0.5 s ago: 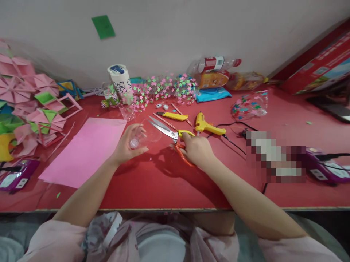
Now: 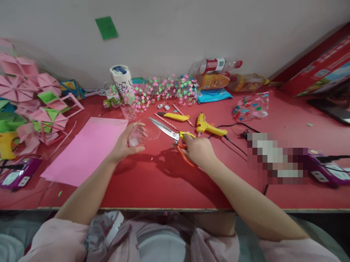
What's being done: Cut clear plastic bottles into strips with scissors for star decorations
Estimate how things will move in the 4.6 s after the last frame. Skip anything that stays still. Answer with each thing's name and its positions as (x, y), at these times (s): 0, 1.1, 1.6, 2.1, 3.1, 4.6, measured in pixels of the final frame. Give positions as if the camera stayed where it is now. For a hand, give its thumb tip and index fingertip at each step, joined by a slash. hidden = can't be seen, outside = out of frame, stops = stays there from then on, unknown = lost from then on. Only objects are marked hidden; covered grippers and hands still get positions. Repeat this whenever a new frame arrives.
scissors with orange and yellow handles: (177, 138) (179, 135) (180, 133) (179, 134) (200, 119) (174, 135)
cut clear plastic bottle top: (142, 135) (140, 133) (138, 126) (139, 125) (136, 87) (137, 133)
white bottle cap: (133, 142) (136, 149) (139, 146) (139, 144) (140, 113) (130, 140)
left hand: (145, 148)/(143, 125) (136, 145)/(144, 128) (132, 128)/(143, 125) (139, 134)/(142, 123) (140, 84)/(133, 74) (146, 143)/(138, 123)
right hand: (174, 141)/(184, 141) (174, 139)/(184, 142) (174, 136)/(185, 141) (171, 138)/(183, 143) (187, 122)/(201, 130) (169, 142)/(178, 137)

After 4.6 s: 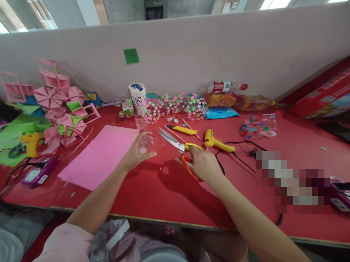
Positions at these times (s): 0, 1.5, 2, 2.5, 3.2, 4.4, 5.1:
cut clear plastic bottle top: (149, 143) (153, 149) (153, 152) (154, 152) (148, 138) stops
white bottle cap: (143, 150) (144, 152) (144, 155) (145, 155) (150, 157) (148, 149) (145, 150)
left hand: (157, 153)/(150, 134) (156, 159)/(153, 137) (155, 164)/(157, 142) (154, 165)/(157, 142) (145, 141)/(151, 134) (157, 150)/(149, 135) (157, 150)/(146, 134)
right hand: (178, 154)/(186, 151) (185, 159)/(189, 156) (182, 159)/(190, 155) unknown

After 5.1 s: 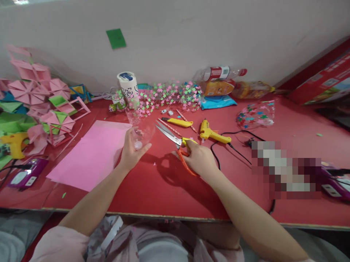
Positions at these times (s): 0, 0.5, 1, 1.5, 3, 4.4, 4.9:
scissors with orange and yellow handles: (179, 143) (199, 132) (207, 127) (232, 118) (224, 120) hidden (181, 128)
cut clear plastic bottle top: (142, 134) (141, 138) (184, 146) (202, 136) (197, 136) hidden (154, 132)
white bottle cap: (138, 145) (148, 147) (178, 160) (192, 151) (188, 150) hidden (141, 119)
left hand: (150, 144)/(138, 128) (149, 143)/(141, 131) (182, 162)/(175, 140) (163, 134)/(163, 133) (137, 160)/(137, 163) (164, 137)/(176, 146) (151, 130)/(151, 125)
right hand: (175, 147)/(183, 147) (188, 135)/(189, 145) (186, 144)/(187, 135) (212, 129)/(207, 128) (205, 129)/(204, 128) unknown

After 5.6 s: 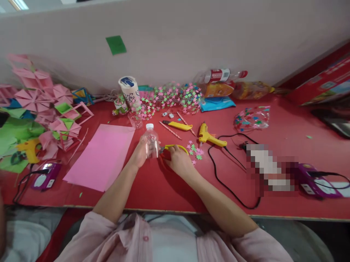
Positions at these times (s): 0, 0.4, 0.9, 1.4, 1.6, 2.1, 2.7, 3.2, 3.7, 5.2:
cut clear plastic bottle top: (151, 143) (152, 143) (157, 160) (161, 167) (164, 168) (162, 165) (161, 162) (159, 164) (158, 163) (139, 141)
white bottle cap: (150, 127) (149, 127) (171, 145) (174, 155) (176, 156) (177, 152) (176, 150) (176, 153) (173, 151) (174, 112)
left hand: (148, 136)/(154, 136) (152, 141)/(153, 137) (162, 162)/(166, 148) (166, 164)/(174, 158) (168, 161)/(175, 160) (163, 149)/(176, 165) (160, 149)/(174, 161) (159, 151)/(172, 159) (158, 151)/(169, 155) (131, 131)/(145, 132)
right hand: (167, 158)/(167, 151) (163, 161)/(166, 155) (175, 142)/(174, 149) (174, 146)/(178, 154) (175, 146)/(178, 154) (176, 144)/(178, 150) (176, 148)/(174, 148) (179, 158)/(176, 151) (175, 152)/(172, 149) (167, 164)/(168, 155)

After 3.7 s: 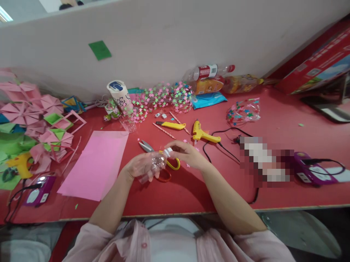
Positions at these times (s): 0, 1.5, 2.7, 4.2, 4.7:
scissors with orange and yellow handles: (155, 154) (157, 154) hidden (167, 155) (163, 157)
cut clear plastic bottle top: (153, 165) (132, 144) (142, 147) (127, 132) (128, 132)
white bottle cap: (168, 151) (166, 112) stops
left hand: (151, 153)/(164, 156) (123, 135)/(138, 135) (135, 139)/(147, 140) (124, 133)/(129, 127) (125, 136)/(131, 129)
right hand: (168, 153)/(166, 150) (163, 166)/(163, 156) unknown

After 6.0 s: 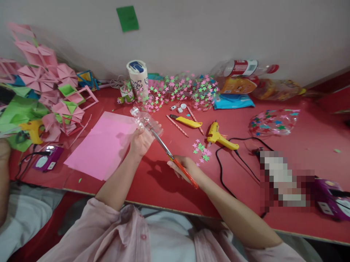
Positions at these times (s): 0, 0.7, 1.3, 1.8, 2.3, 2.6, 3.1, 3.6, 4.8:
scissors with orange and yellow handles: (172, 157) (170, 156) (171, 156) (171, 154) (173, 150) (166, 148) (168, 152) stops
cut clear plastic bottle top: (148, 124) (147, 124) (150, 126) (151, 126) (150, 120) (147, 126) (151, 127) (155, 131) (151, 132)
left hand: (145, 126)/(150, 118) (144, 126)/(150, 117) (147, 128)/(154, 122) (150, 129)/(157, 123) (146, 117)/(155, 115) (145, 117)/(154, 122) (147, 121)/(154, 123) (153, 125)/(158, 125) (150, 127)/(150, 118)
right hand: (165, 162)/(176, 169) (164, 161)/(177, 169) (164, 160)/(177, 168) (165, 158)/(175, 168) (166, 154)/(175, 162) (160, 151)/(168, 162) (161, 154)/(172, 165) (164, 153)/(172, 165) (165, 153)/(171, 166)

